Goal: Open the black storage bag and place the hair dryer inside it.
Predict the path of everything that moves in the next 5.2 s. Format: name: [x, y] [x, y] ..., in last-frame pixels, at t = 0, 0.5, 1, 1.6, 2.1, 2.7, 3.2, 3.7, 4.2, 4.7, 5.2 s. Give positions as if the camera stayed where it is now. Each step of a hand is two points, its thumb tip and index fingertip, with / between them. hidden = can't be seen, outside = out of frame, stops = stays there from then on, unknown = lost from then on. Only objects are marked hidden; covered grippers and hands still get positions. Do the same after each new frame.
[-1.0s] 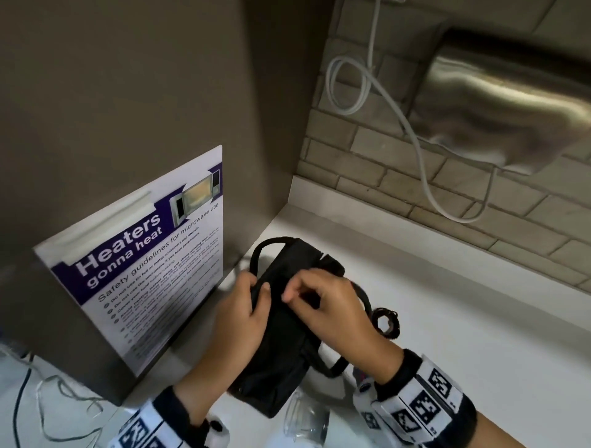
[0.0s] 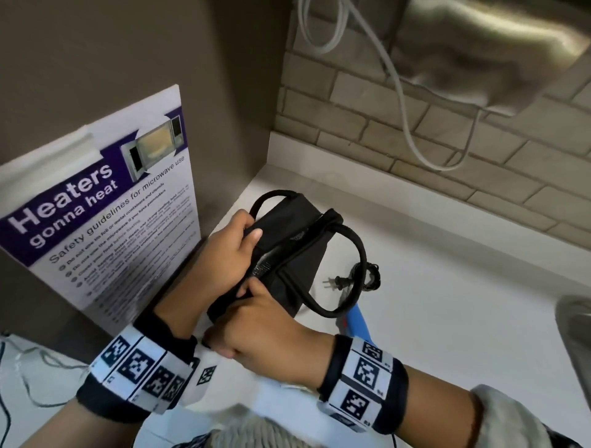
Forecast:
black storage bag: [277, 259] [272, 271] [284, 270] stops
white and blue hair dryer: [291, 393] [291, 393] [291, 393] [380, 388] [373, 397] [399, 322] [383, 266] [371, 231] [294, 292] [275, 302] [268, 294]
left hand: [258, 228]/[254, 226] [260, 235]/[257, 226] [361, 300]/[354, 298] [327, 411]/[376, 363] [335, 386]/[369, 357] [416, 373]/[390, 269] [390, 317]/[371, 209] [298, 236]/[296, 219] [253, 223]/[255, 229] [255, 222]/[253, 235] [258, 227]/[254, 231]
right hand: [245, 341]/[238, 344] [328, 271]/[324, 269] [364, 295]/[356, 273] [370, 285]/[366, 273] [374, 358]/[364, 342] [413, 319]/[411, 298] [396, 269]/[383, 228] [392, 201]/[414, 199] [330, 258]/[324, 264] [314, 295]/[301, 292] [293, 285]/[275, 277]

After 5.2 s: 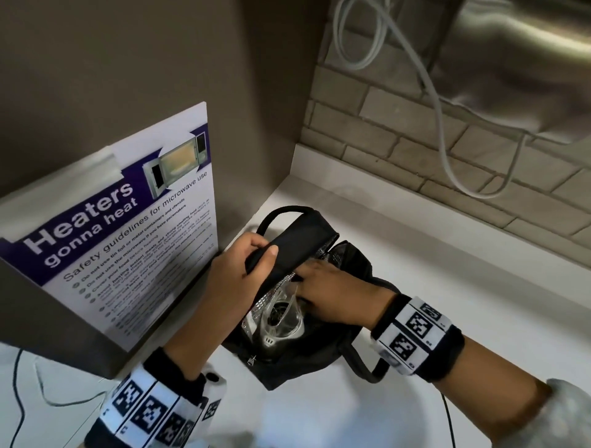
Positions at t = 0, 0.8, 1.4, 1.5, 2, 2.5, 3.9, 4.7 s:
black storage bag: [297, 300] [292, 305] [295, 304] [297, 305] [298, 295] [304, 294] [318, 285] [313, 290]
white and blue hair dryer: [282, 321] [274, 307] [274, 307] [274, 307] [274, 307] [274, 307] hidden hidden
left hand: [276, 249]/[271, 253] [269, 308]/[258, 292] [288, 286]/[279, 292] [294, 289]/[281, 297] [266, 302]/[248, 334] [260, 320]/[261, 324] [267, 308]/[268, 299] [281, 304]/[273, 302]
right hand: [309, 310]/[290, 298] [306, 294]/[306, 291] [299, 284]/[311, 268] [298, 279]/[309, 262] [320, 252]/[314, 249] [319, 256]/[310, 250] [284, 286]/[288, 288] [342, 251]/[346, 260]

